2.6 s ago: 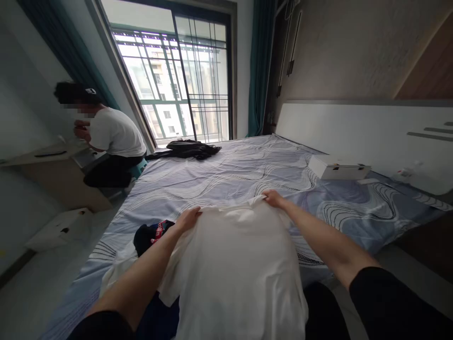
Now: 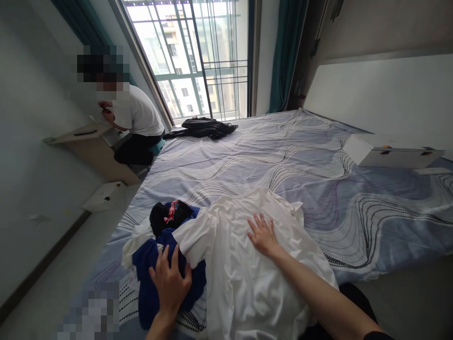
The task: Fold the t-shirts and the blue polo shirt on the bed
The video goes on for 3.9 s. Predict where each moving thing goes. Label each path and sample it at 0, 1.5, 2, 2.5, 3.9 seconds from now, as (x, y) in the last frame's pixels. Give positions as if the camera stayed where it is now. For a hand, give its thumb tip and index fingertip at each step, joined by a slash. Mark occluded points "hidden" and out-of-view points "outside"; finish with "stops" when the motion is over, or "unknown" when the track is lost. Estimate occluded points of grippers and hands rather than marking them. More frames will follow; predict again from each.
white t-shirt: (251, 264) (251, 264) (257, 250) (243, 233) (242, 228)
blue polo shirt: (166, 279) (139, 245) stops
left hand: (184, 263)/(178, 244) (218, 220)/(223, 208) (205, 208)/(204, 211) (215, 187)/(211, 180) (227, 188)/(226, 182)
right hand: (249, 233)/(248, 220) (230, 220)/(229, 205) (278, 198)/(281, 197) (250, 189)/(251, 180) (244, 187)/(245, 179)

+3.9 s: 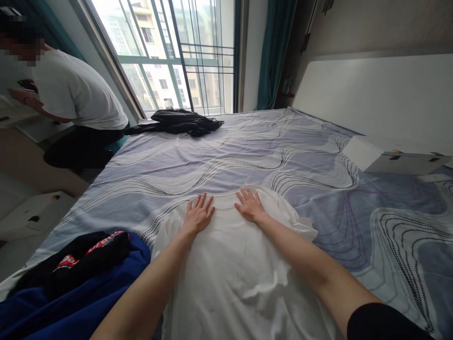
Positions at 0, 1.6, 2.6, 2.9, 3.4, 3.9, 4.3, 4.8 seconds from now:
white t-shirt: (237, 269) (241, 281) (245, 306) (245, 339) outside outside outside (239, 274)
left hand: (212, 208)/(211, 198) (164, 235)/(158, 227) outside/(200, 312) outside outside outside (195, 311)/(193, 285) (187, 213)/(184, 215)
right hand: (236, 204)/(238, 193) (307, 203)/(315, 194) (316, 279)/(320, 260) outside outside outside (292, 285)/(289, 259) (259, 194)/(262, 191)

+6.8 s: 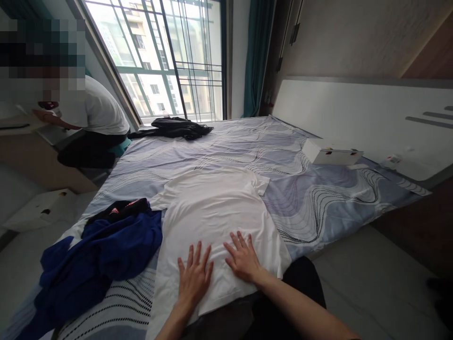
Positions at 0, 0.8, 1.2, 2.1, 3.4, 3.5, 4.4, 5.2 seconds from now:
white t-shirt: (216, 231) (218, 238) (215, 225) (214, 216) (202, 203) (201, 202) (206, 211) (218, 224)
left hand: (208, 262)/(210, 246) (163, 275)/(156, 275) (220, 208)/(220, 199) (255, 200)/(254, 191) (241, 172)/(241, 175) (240, 171)/(240, 172) (245, 183)/(244, 178) (164, 193)/(167, 191)
right hand: (229, 257)/(226, 239) (282, 244)/(284, 235) (220, 202)/(222, 193) (266, 177)/(268, 178) (241, 191)/(240, 193) (236, 195)/(237, 195) (242, 197)/(244, 188) (176, 213)/(173, 201)

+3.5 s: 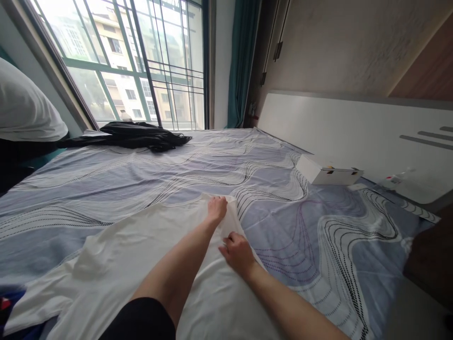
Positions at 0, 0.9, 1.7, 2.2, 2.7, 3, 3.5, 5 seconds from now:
white t-shirt: (156, 274) (164, 294) (188, 310) (201, 302) (195, 302) (198, 305) (205, 299) (190, 287)
left hand: (227, 202)/(227, 202) (235, 223)/(233, 212) (70, 268)/(85, 255) (99, 254)/(89, 261) (88, 226)/(87, 237) (117, 234)/(119, 228) (108, 236)/(116, 224) (138, 214)/(138, 215)
right hand: (221, 246)/(224, 246) (231, 249)/(234, 231) (87, 321)/(89, 284) (49, 317)/(46, 315) (78, 284)/(72, 290) (115, 277)/(117, 280) (112, 287)/(133, 258) (218, 199)/(220, 200)

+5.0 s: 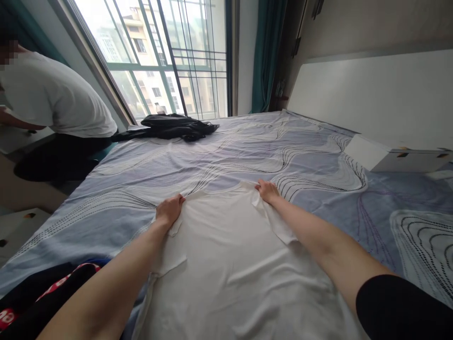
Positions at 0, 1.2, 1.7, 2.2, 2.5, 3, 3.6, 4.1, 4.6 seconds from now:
white t-shirt: (237, 269) outside outside outside outside (256, 338) (252, 318) stops
left hand: (184, 197)/(183, 198) (129, 335)/(136, 330) outside outside outside (173, 257)/(173, 257) (187, 269)/(182, 247) (244, 276)/(241, 250) (222, 266)/(218, 240)
right hand: (257, 185)/(258, 186) (330, 280)/(324, 281) outside outside (322, 333)/(315, 290) (311, 228)/(309, 225) (278, 245)/(279, 225) (248, 272)/(244, 244) (260, 254)/(260, 228)

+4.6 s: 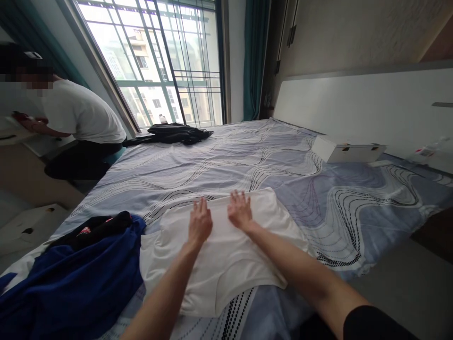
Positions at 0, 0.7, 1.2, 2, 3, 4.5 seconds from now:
left hand: (205, 213)/(204, 202) (185, 251)/(175, 239) (198, 227)/(194, 215) (173, 203)/(171, 207) (150, 291)/(161, 279) (189, 242)/(185, 228)
right hand: (230, 209)/(233, 195) (282, 220)/(286, 208) (257, 216)/(257, 204) (262, 183)/(263, 184) (308, 241)/(302, 240) (229, 231)/(231, 216)

